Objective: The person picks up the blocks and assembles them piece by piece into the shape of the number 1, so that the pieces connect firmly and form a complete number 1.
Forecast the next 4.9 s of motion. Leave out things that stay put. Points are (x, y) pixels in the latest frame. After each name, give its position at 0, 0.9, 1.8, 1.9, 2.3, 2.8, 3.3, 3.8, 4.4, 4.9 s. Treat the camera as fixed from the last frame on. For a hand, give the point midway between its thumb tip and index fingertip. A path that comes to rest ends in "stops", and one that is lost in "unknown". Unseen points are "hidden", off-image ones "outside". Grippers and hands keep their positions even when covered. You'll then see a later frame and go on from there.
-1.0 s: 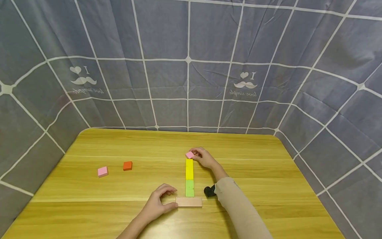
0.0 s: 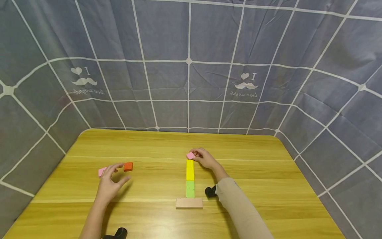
pink square block: (101, 172) (101, 172) (104, 172) (104, 172) (104, 172) (104, 173) (104, 170) (125, 164) (148, 160) (161, 158)
left hand: (125, 172) (98, 171) (99, 173) (99, 173) (98, 173) (98, 174) (100, 172) (120, 166) (144, 162) (158, 161)

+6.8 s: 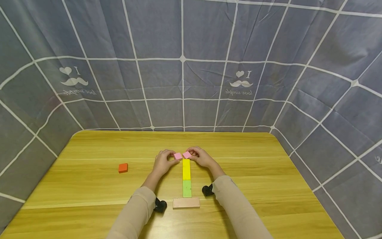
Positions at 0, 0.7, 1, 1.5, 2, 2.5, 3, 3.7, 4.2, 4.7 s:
left hand: (175, 158) (177, 158) (177, 159) (177, 159) (177, 158) (178, 158) (177, 158) (167, 156) (153, 157) (136, 160)

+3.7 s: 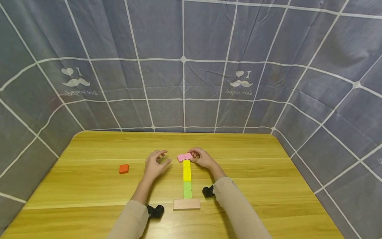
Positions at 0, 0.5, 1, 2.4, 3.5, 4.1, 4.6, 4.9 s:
orange square block: (124, 169) (124, 169) (124, 169) (124, 169) (124, 168) (124, 167) (129, 165) (135, 163)
left hand: (167, 156) (153, 157) (137, 160) (120, 167) (120, 169) (120, 169) (125, 165) (132, 164)

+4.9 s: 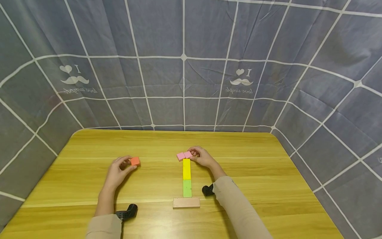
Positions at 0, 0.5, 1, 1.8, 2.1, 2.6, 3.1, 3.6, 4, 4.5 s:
orange square block: (135, 161) (148, 160) (158, 159) (169, 159) (172, 159) (174, 160) stops
left hand: (131, 163) (145, 162) (156, 161) (167, 161) (169, 161) (171, 162) stops

